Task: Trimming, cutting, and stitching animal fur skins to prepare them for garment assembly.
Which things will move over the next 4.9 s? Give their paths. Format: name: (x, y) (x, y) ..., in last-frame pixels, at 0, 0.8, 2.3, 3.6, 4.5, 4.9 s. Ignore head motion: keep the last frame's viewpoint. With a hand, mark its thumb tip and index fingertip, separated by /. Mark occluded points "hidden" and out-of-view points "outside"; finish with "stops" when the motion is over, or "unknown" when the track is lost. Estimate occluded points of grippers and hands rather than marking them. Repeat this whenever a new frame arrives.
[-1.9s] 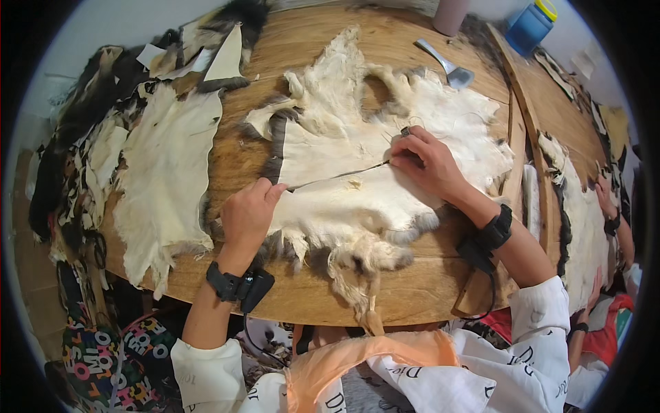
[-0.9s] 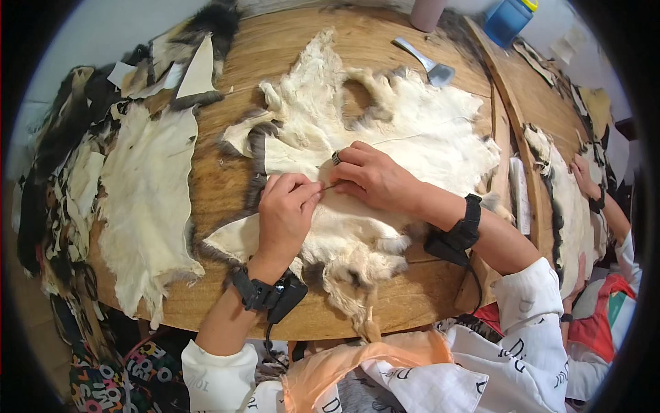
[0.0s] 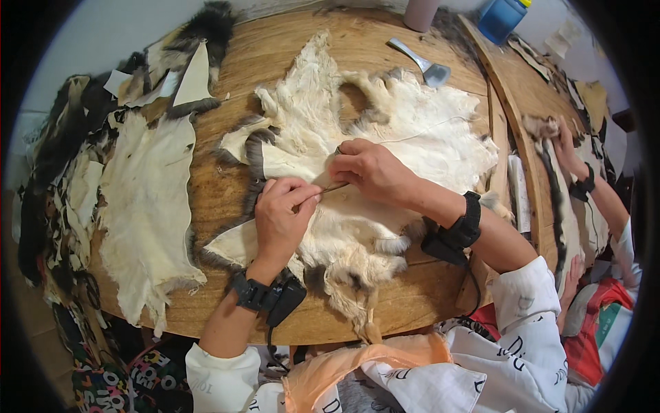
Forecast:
cream pelt with a slit seam: (340, 184) (336, 164) (368, 172) (354, 179) (357, 176) (364, 176)
needle and white thread: (332, 173) (317, 188) (506, 178) (380, 251) (369, 272) (339, 219)
left hand: (314, 198)/(316, 190) (309, 195)/(311, 186) (313, 202)/(324, 185) (316, 200)/(321, 188) (313, 191)/(313, 189) (324, 209)/(323, 196)
right hand: (337, 177)/(337, 173) (338, 201)/(322, 183) (512, 188)/(509, 172) (396, 271)/(388, 268) (387, 262)/(379, 259) (355, 225)/(348, 222)

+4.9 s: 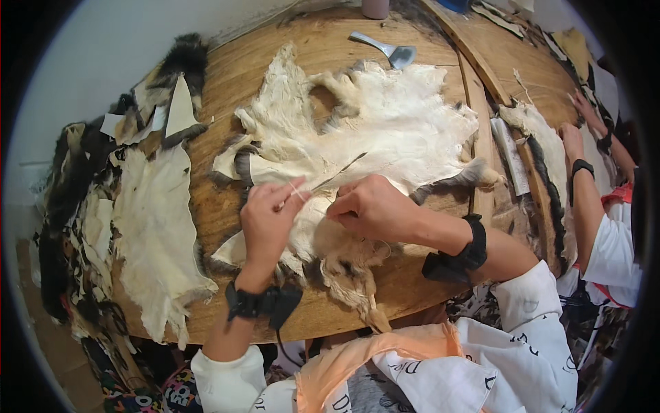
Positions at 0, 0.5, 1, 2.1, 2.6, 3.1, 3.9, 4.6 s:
needle and white thread: (328, 212) (343, 228) (360, 205) (513, 215) (507, 199) hidden hidden hidden
silver fan-bladed fur knife: (389, 51) (389, 51) (389, 51) (389, 51) (389, 51) (389, 51) (389, 51) (361, 43)
left hand: (312, 205)/(310, 193) (337, 233)/(346, 224) (299, 192)/(296, 186) (319, 185)/(322, 194) (314, 179)/(313, 182) (346, 222)/(314, 165) (305, 216)/(277, 177) (301, 242)/(267, 194)
right hand: (344, 215)/(336, 213) (367, 224)/(353, 220) (375, 220)/(365, 216) (526, 197)/(529, 196) (514, 160)/(516, 157) (369, 210)/(357, 166) (379, 196)/(368, 154) (378, 57)/(383, 44)

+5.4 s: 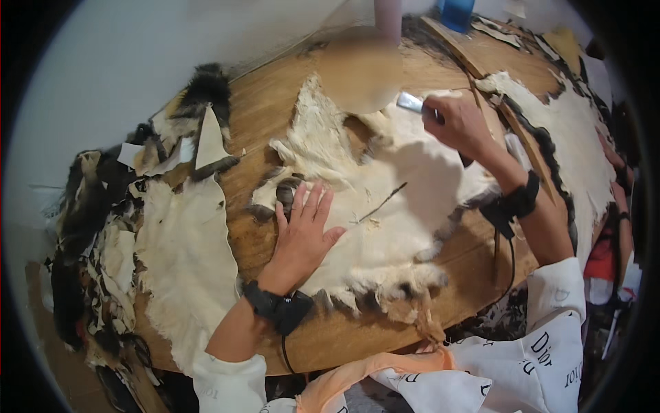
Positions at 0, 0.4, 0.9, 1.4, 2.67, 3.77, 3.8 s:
cream pelt with a slit seam: (373, 206) (387, 197) (381, 197) (383, 193) (384, 182) (391, 177) (390, 177)
silver fan-bladed fur knife: (431, 114) (445, 156) (436, 161) (381, 245) (394, 284) (349, 268) (348, 270)
left hand: (340, 229)/(329, 192) (351, 224)/(338, 186) (314, 282)/(315, 270) (333, 260)/(329, 254) (339, 233)/(340, 225) (342, 216)/(346, 210) (341, 215)/(345, 209)
right hand: (432, 115)/(431, 111) (436, 164)/(435, 142) (431, 165)/(427, 147) (382, 249)/(375, 230) (424, 252)/(398, 247) (360, 245)/(354, 234) (360, 245)/(354, 234)

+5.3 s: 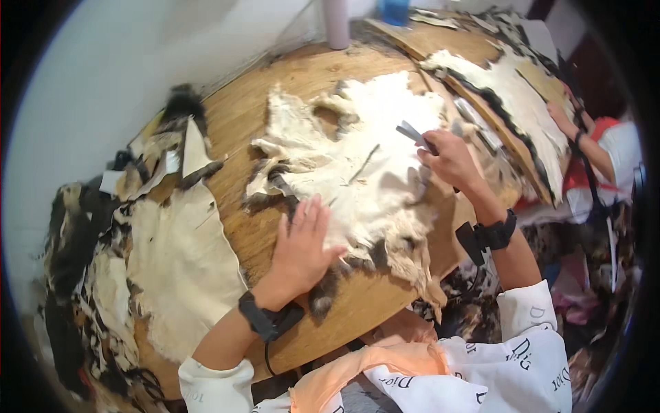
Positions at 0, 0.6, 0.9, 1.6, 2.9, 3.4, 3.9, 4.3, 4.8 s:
cream pelt with a slit seam: (351, 176) (320, 186) (244, 184) stops
silver fan-bladed fur knife: (428, 146) (405, 118) (401, 110) (380, 125) stops
white and tan pattern template: (141, 183) (141, 183) (141, 183) (143, 185) (144, 76) (252, 280) (187, 279) (199, 270) (222, 264)
stack of dark fur pieces: (164, 134) (164, 134) (164, 134) (169, 136) (164, 154) stops
left hand: (338, 247)/(323, 208) (349, 258)/(323, 215) (239, 308)/(222, 277) (258, 322)/(242, 291) (207, 299)/(168, 273) (231, 319)/(234, 303) (165, 295)/(157, 291) (169, 300)/(162, 294) (171, 306)/(166, 298)
right hand: (422, 150)/(425, 141) (413, 123)/(406, 106) (407, 118)/(403, 102) (173, 161)/(174, 158) outside (461, 44)/(456, 11) (248, 171)/(261, 166) (242, 176)/(251, 172) (224, 166)/(226, 161)

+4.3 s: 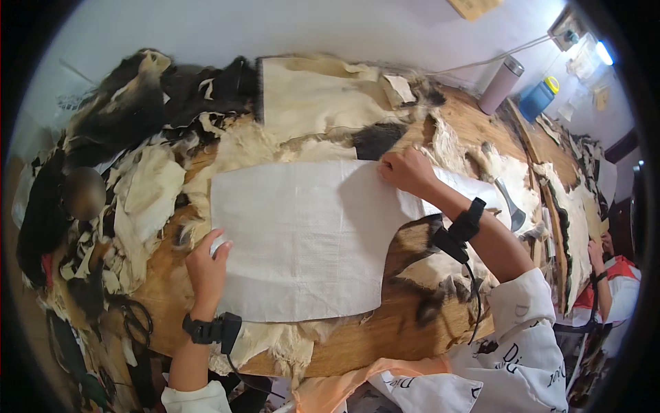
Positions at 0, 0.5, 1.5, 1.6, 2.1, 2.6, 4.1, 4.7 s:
white and tan pattern template: (315, 237) (314, 239) (313, 235) (314, 238) (314, 237) (319, 236) (293, 238) (312, 230)
dark axe-shaped iron tool: hidden hidden (270, 112) (270, 112) (270, 112) (270, 112) (304, 173) (295, 229)
stack of dark fur pieces: (330, 101) (331, 98) (390, 79) (391, 78) (463, 100) stops
triangular fur scrap: (376, 140) (376, 140) (376, 140) (376, 140) (376, 140) (356, 98) (132, 224) (132, 224)
cream pelt with a straight edge: (278, 343) (278, 343) (278, 343) (278, 343) (278, 343) (278, 343) (278, 343) (258, 151)
left hand: (228, 245)/(221, 234) (223, 251)/(220, 239) (218, 253)/(213, 241) (218, 253)/(214, 241) (216, 255)/(211, 244) (228, 251)/(224, 239) (234, 243)/(229, 232) (251, 275)/(234, 242)
right hand: (385, 169)/(389, 170) (370, 149)/(371, 145) (398, 109)/(398, 78) (403, 106)/(395, 79) (458, 106)/(457, 92) (369, 117)/(367, 106) (314, 176)/(299, 151) (355, 151)/(362, 144)

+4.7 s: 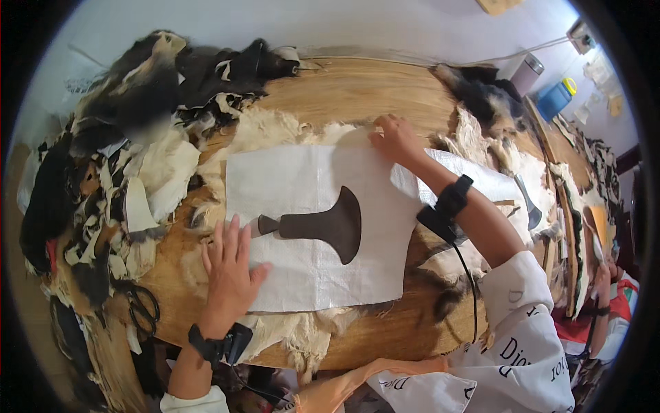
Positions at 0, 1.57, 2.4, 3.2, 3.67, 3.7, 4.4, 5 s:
white and tan pattern template: (330, 217) (342, 206) (336, 200) (333, 208) (348, 208) (356, 210) (360, 182) (365, 180)
cream pelt with a straight edge: (273, 134) (298, 313) (297, 309) (300, 306) (319, 128) (319, 128) (319, 128) (362, 277)
left hand: (263, 263)/(246, 228) (244, 265)/(222, 233) (258, 245)/(251, 255) (242, 245)/(237, 248) (369, 285)/(372, 256) (372, 284)/(375, 255) (384, 236)/(399, 219) (386, 237)/(399, 216)
right hand: (373, 139)/(380, 132) (337, 166)/(334, 136) (338, 165)/(332, 136) (328, 159)/(318, 133) (424, 166)/(422, 157) (432, 174)/(430, 166) (388, 289)/(389, 279) (385, 307)/(384, 300)

